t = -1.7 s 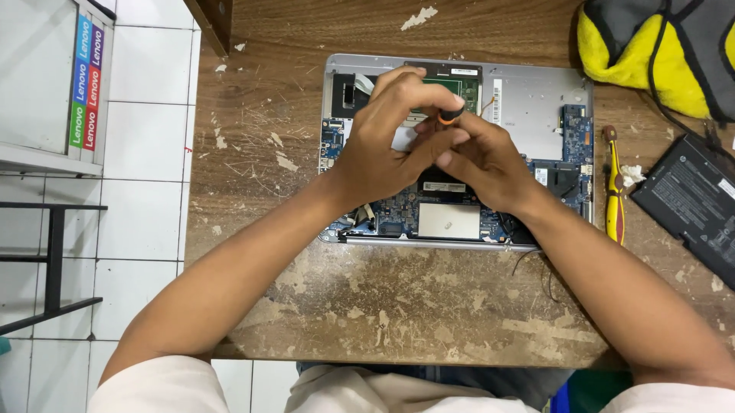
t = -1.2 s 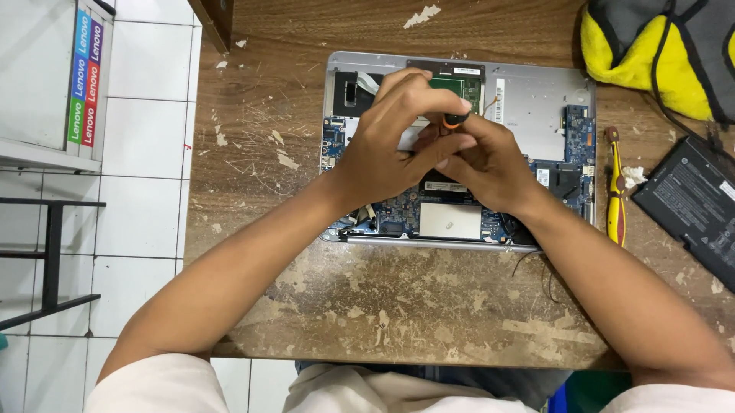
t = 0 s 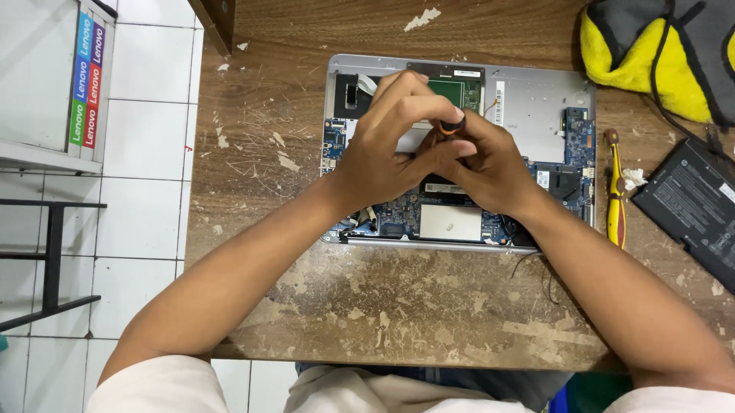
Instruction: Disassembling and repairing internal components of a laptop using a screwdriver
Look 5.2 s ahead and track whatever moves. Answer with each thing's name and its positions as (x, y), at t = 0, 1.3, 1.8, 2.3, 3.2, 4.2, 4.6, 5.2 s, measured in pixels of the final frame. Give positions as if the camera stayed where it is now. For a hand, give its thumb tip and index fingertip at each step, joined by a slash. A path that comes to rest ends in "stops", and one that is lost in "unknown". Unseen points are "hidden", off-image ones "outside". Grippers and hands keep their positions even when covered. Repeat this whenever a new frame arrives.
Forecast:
orange and black screwdriver: (449, 126) (451, 123) (467, 111) (456, 142) (454, 136) (452, 134) (452, 136) (454, 149)
left hand: (469, 152)/(454, 116) (450, 134)/(464, 109) (443, 132)/(450, 55) (456, 157)/(481, 119) (456, 148)/(476, 117) (451, 145)/(474, 118) (453, 148)/(474, 120) (453, 158)/(468, 135)
right hand: (434, 155)/(430, 135) (446, 150)/(418, 148) (443, 147)/(442, 133) (431, 174)/(442, 165) (426, 173)/(441, 169) (422, 174)/(438, 163) (424, 175)/(444, 165) (425, 178)/(435, 167)

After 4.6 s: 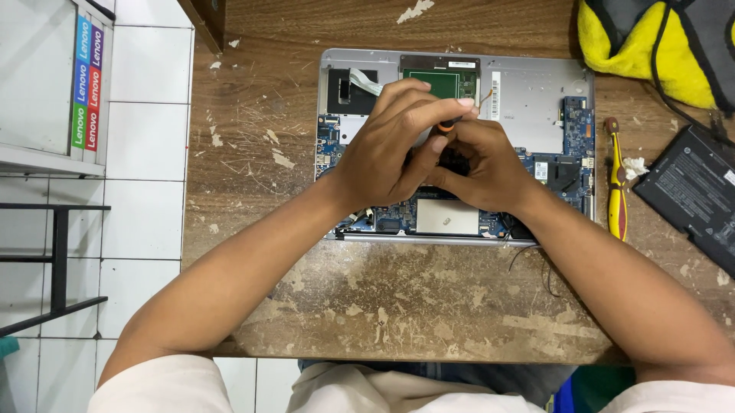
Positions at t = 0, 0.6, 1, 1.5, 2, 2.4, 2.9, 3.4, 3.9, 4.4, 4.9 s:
orange and black screwdriver: (444, 128) (447, 142) (438, 154) (449, 144) (448, 140) (436, 154) (441, 146) (434, 148) (439, 156) (439, 151) (443, 152)
left hand: (445, 140)/(465, 111) (445, 150)/(460, 127) (434, 147)/(454, 138) (461, 164)/(457, 141) (454, 152)/(459, 139) (449, 150)/(454, 138) (472, 167)/(457, 145) (460, 161)/(444, 143) (465, 176)/(449, 153) (466, 170)/(451, 147) (463, 169)/(459, 147)
right hand: (419, 169)/(439, 159) (419, 173)/(429, 161) (423, 184)/(417, 170) (425, 184)/(426, 164) (426, 178)/(421, 148) (432, 168)/(414, 164) (424, 177)/(414, 159) (419, 180)/(413, 167) (425, 195)/(416, 178) (435, 192)/(410, 159) (435, 196)/(415, 162)

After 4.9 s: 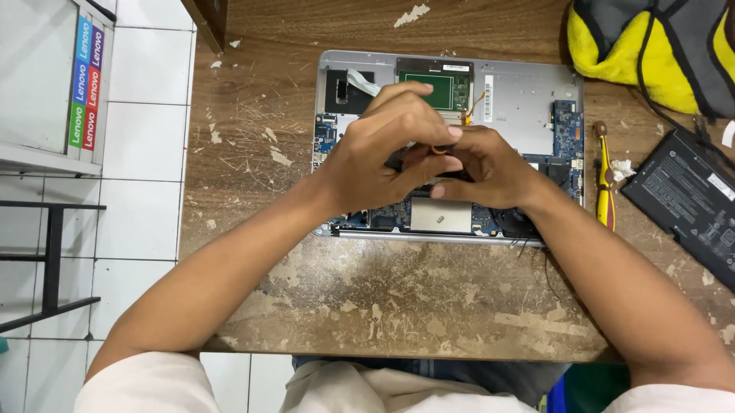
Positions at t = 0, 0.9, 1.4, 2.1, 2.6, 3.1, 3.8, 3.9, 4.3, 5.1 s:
orange and black screwdriver: (439, 149) (439, 141) (434, 151) (440, 153) (437, 156) (440, 157) (431, 150) (434, 148) (435, 153) (525, 123)
left hand: (458, 165)/(453, 143) (440, 156)/(450, 129) (456, 178)/(444, 136) (457, 175)/(448, 145) (456, 171)/(445, 147) (454, 168)/(450, 153) (451, 164)/(439, 140) (449, 167)/(443, 139) (457, 172)/(446, 143) (444, 181)/(453, 158)
right hand: (431, 193)/(412, 159) (427, 173)/(417, 171) (427, 180)/(419, 154) (426, 178)/(417, 168) (427, 185)/(417, 162) (428, 192)/(411, 164) (424, 189)/(414, 164) (430, 176)/(418, 168) (426, 183)/(416, 165) (506, 142)/(513, 122)

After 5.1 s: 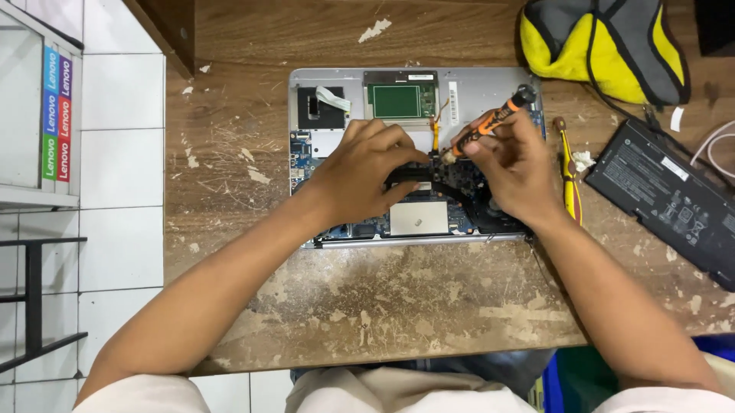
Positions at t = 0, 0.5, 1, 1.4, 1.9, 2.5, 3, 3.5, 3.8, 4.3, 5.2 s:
orange and black screwdriver: (487, 125) (468, 138) (468, 140) (469, 134) (462, 134) (461, 137) (463, 140) (461, 136) (457, 140) (457, 139) (463, 139)
left hand: (417, 186)/(423, 163) (416, 189)/(422, 167) (415, 188)/(423, 169) (415, 189)/(422, 170) (415, 190)/(420, 173) (414, 190)/(419, 171) (412, 192)/(418, 169) (412, 196)/(417, 170) (413, 199)/(416, 170) stops
right hand: (471, 144)/(476, 125) (455, 159)/(459, 141) (449, 161)/(457, 145) (444, 161)/(495, 101) (449, 158)/(485, 106) (454, 157)/(483, 100) (442, 167)/(488, 106) (449, 152)/(486, 99) (447, 158)/(475, 102) (454, 155)/(481, 102) (449, 158)/(486, 102)

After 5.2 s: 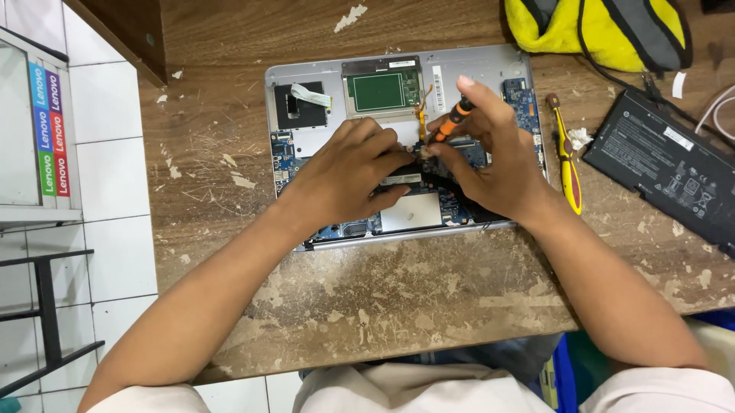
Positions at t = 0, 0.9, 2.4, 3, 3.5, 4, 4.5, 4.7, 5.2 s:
orange and black screwdriver: (447, 127) (450, 129) (452, 122) (455, 125) (487, 106) (447, 161) (444, 164) (446, 165) (451, 159)
left hand: (408, 194)/(411, 160) (408, 194)/(410, 160) (405, 188)/(409, 166) (393, 163)/(405, 165) (408, 189)/(406, 162) (405, 184)/(402, 169) (405, 175)/(404, 172) (405, 175)/(408, 172) (399, 184)/(403, 141)
right hand: (435, 148)/(466, 87) (437, 151)/(466, 94) (442, 142)/(479, 76) (442, 144)/(475, 87) (478, 114)/(530, 60) (434, 189)/(437, 159) (438, 177)/(440, 159) (440, 180)/(444, 158) (439, 170)/(443, 155)

